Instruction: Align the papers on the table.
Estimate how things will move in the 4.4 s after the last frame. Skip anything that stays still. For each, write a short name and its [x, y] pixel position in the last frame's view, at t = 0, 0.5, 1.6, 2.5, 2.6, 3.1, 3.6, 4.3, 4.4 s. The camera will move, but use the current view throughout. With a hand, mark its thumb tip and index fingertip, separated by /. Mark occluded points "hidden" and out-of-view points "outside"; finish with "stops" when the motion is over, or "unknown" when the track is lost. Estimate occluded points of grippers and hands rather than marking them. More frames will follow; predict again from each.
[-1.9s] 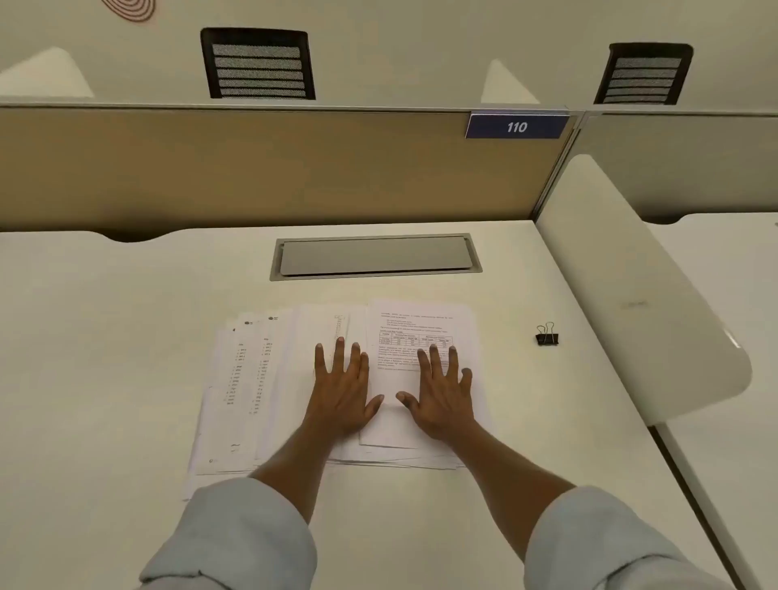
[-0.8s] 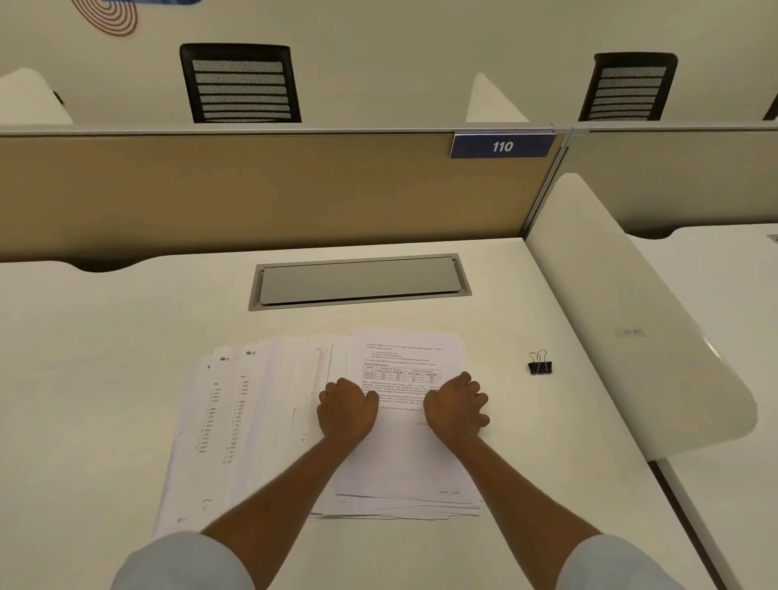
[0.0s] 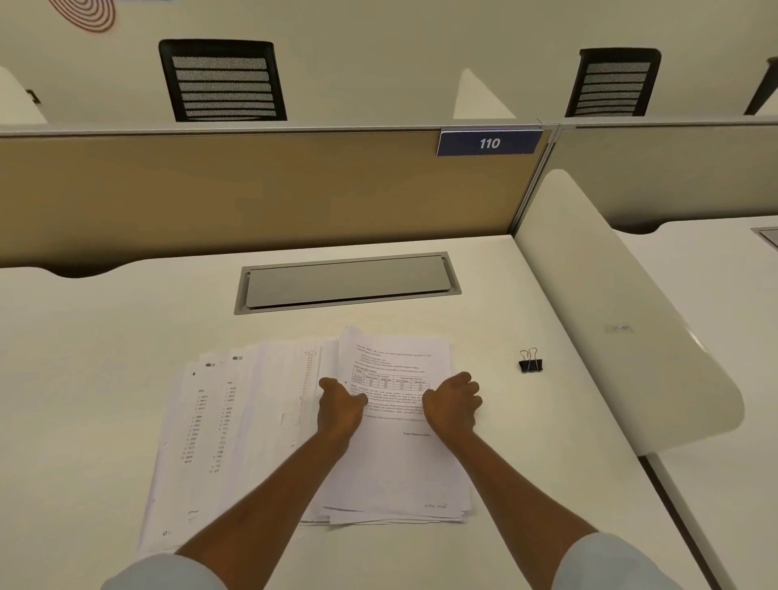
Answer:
stack of printed white papers: [395, 422] [396, 421] [388, 368] [394, 365] [394, 366] [393, 354] [404, 355] [399, 432] [395, 434]
left hand: [365, 399]/[339, 386] [366, 411]/[359, 385] [367, 389]/[358, 359] [335, 261]/[319, 275] [326, 267]/[317, 281] [358, 360]/[354, 326] [364, 347]/[357, 342] [345, 405]/[333, 410] [345, 407]/[333, 408]
right hand: [436, 397]/[454, 388] [432, 390]/[430, 382] [427, 380]/[434, 360] [428, 383]/[434, 369] [426, 383]/[434, 367] [436, 366]/[442, 353] [438, 359]/[446, 345] [433, 409]/[438, 405] [431, 411]/[441, 408]

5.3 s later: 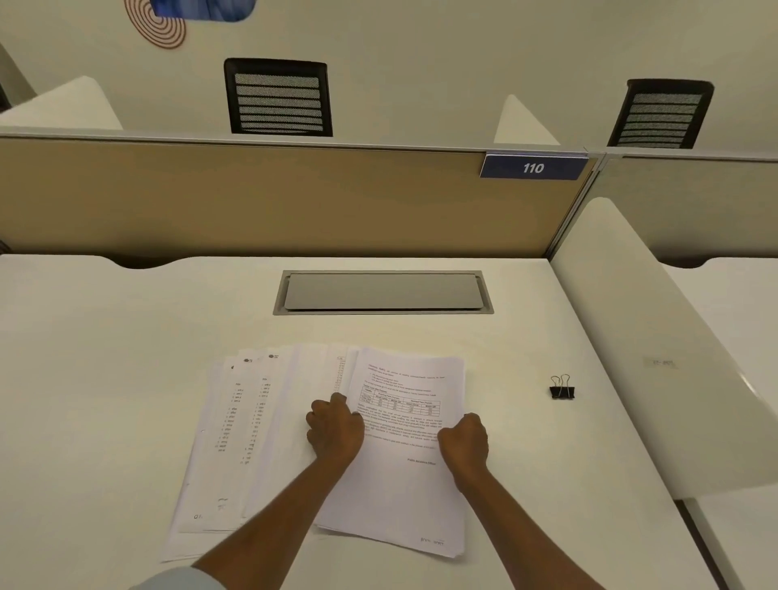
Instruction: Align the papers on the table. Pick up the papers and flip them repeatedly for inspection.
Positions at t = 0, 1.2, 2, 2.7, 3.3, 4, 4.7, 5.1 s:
stack of printed white papers: [401, 448] [396, 442] [372, 440] [365, 439] [364, 434] [347, 445] stops
left hand: [353, 412]/[341, 402] [359, 411]/[347, 398] [333, 403]/[318, 387] [327, 412]/[322, 397] [327, 411]/[328, 387] [308, 413]/[300, 404] [313, 415]/[298, 394] [329, 416]/[330, 388]
right hand: [446, 435]/[453, 429] [438, 429]/[442, 419] [417, 429]/[424, 421] [411, 428]/[417, 412] [402, 412]/[405, 397] [399, 419]/[402, 415] [375, 422]/[387, 402] [385, 416]/[392, 404]

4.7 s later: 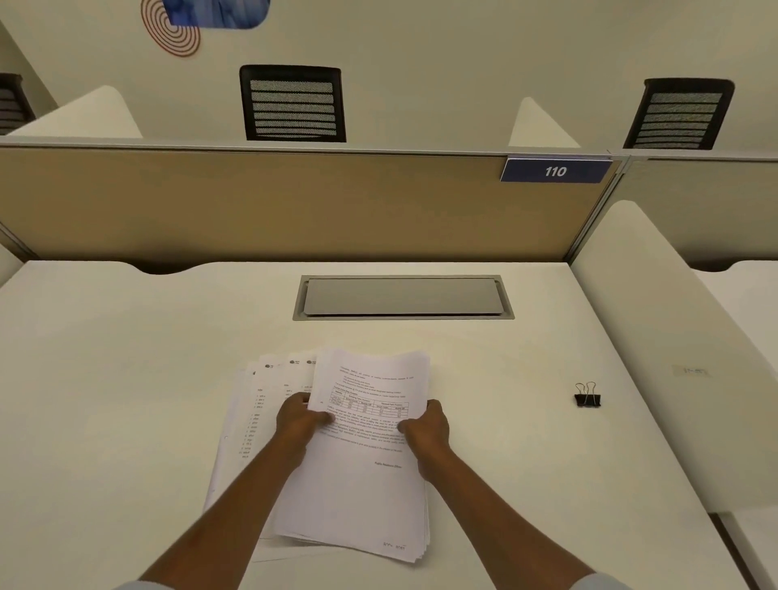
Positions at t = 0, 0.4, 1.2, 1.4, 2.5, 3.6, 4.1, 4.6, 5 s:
stack of printed white papers: [361, 450] [367, 450] [406, 373] [407, 376] [407, 381] stops
left hand: [336, 422]/[320, 401] [354, 424]/[353, 395] [373, 375]/[366, 346] [377, 375]/[369, 347] [374, 368]/[362, 360] [359, 328]/[334, 324] [382, 380]/[370, 366] [380, 384]/[368, 378] [376, 386]/[365, 382]
right hand: [399, 430]/[410, 410] [409, 424]/[415, 411] [446, 384]/[453, 364] [447, 391]/[454, 371] [443, 394]/[454, 379] [448, 395]/[450, 376] [442, 398]/[447, 383] [440, 401]/[447, 389] [445, 404]/[448, 395]

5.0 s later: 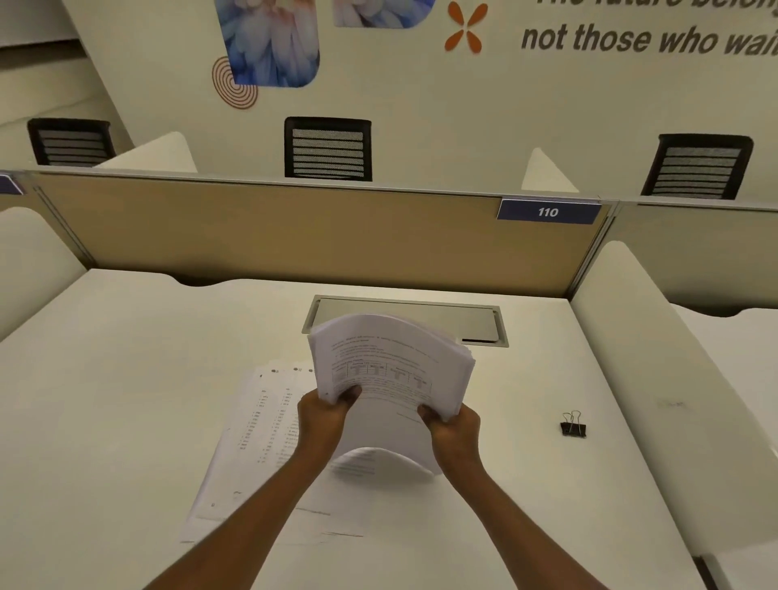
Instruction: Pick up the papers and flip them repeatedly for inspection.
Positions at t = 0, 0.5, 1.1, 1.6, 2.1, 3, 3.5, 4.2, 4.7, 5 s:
stack of printed white papers: [388, 389] [382, 402] [345, 436] [337, 449] [325, 447] [305, 443] [300, 441] [286, 437] [285, 449] [282, 447]
left hand: [359, 387]/[349, 381] [354, 394]/[345, 389] [306, 407]/[307, 408] [303, 418]/[293, 417] [291, 416]/[280, 414] [282, 424]/[273, 413] [276, 420]/[271, 406] [258, 427]/[258, 411] [253, 427]/[246, 415] [257, 433]/[250, 413]
right hand: [421, 409]/[424, 401] [413, 416]/[419, 404] [376, 437]/[379, 424] [373, 443]/[375, 439] [363, 440]/[364, 438] [339, 432]/[342, 424] [331, 433]/[335, 418] [320, 422]/[333, 392] [334, 428]/[335, 417] [323, 427]/[326, 415]

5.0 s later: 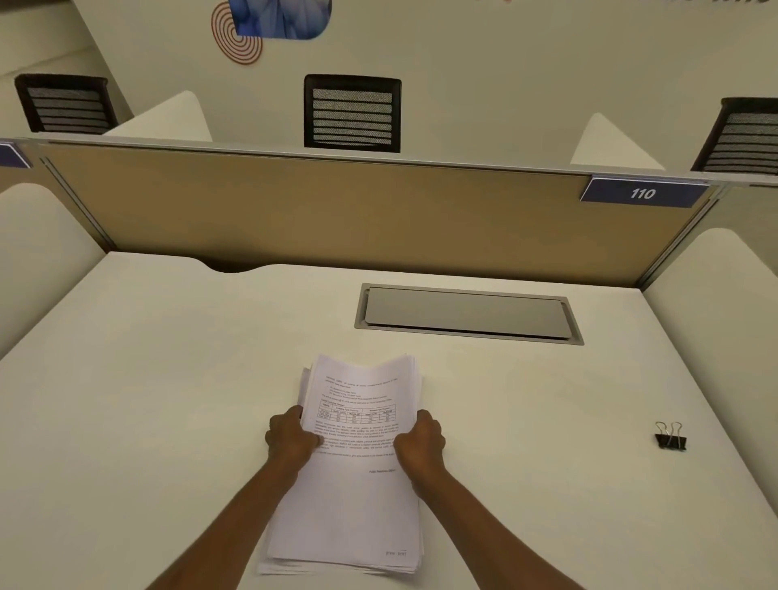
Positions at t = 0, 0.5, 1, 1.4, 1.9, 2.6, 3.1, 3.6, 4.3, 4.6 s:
stack of printed white papers: [355, 462] [344, 460] [353, 459] [376, 434] [453, 386] [463, 410] [471, 415] stops
left hand: [323, 445]/[312, 421] [310, 436]/[302, 411] [334, 442]/[336, 415] [347, 431]/[347, 403] [415, 394]/[413, 367] [431, 413]/[424, 384] [428, 325]/[399, 334] [405, 313]/[393, 334] [443, 393]/[433, 366] [438, 400]/[430, 375]
right hand: [402, 442]/[401, 427] [388, 440]/[389, 416] [394, 440]/[396, 413] [424, 411]/[444, 389] [493, 399]/[506, 387] [500, 425]/[515, 412] [500, 435]/[515, 414] [500, 435]/[517, 409] [501, 436]/[509, 415] [506, 438]/[515, 421]

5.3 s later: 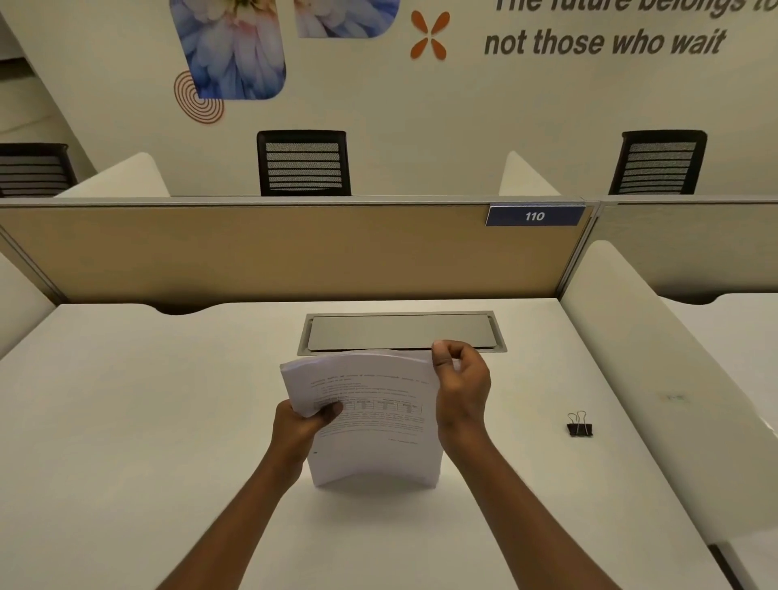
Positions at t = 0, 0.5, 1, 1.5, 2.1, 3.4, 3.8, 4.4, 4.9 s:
stack of printed white papers: [371, 420] [375, 418] [369, 415] [377, 400] [377, 391] [392, 407] [392, 407] [396, 402] [425, 361]
left hand: [344, 408]/[338, 388] [342, 405]/[339, 387] [337, 401]/[333, 388] [321, 391]/[329, 368] [317, 366]/[322, 362] [340, 413]/[334, 405] [340, 409]/[333, 403] [343, 389]/[337, 383] [323, 340]/[322, 322]
right hand: [439, 342]/[432, 350] [437, 362]/[435, 357] [420, 427]/[416, 417] [436, 381]/[431, 382] [494, 359]/[476, 357] [445, 427]/[453, 422] [446, 423]/[453, 426] [448, 420]/[456, 412] [468, 411]/[476, 400]

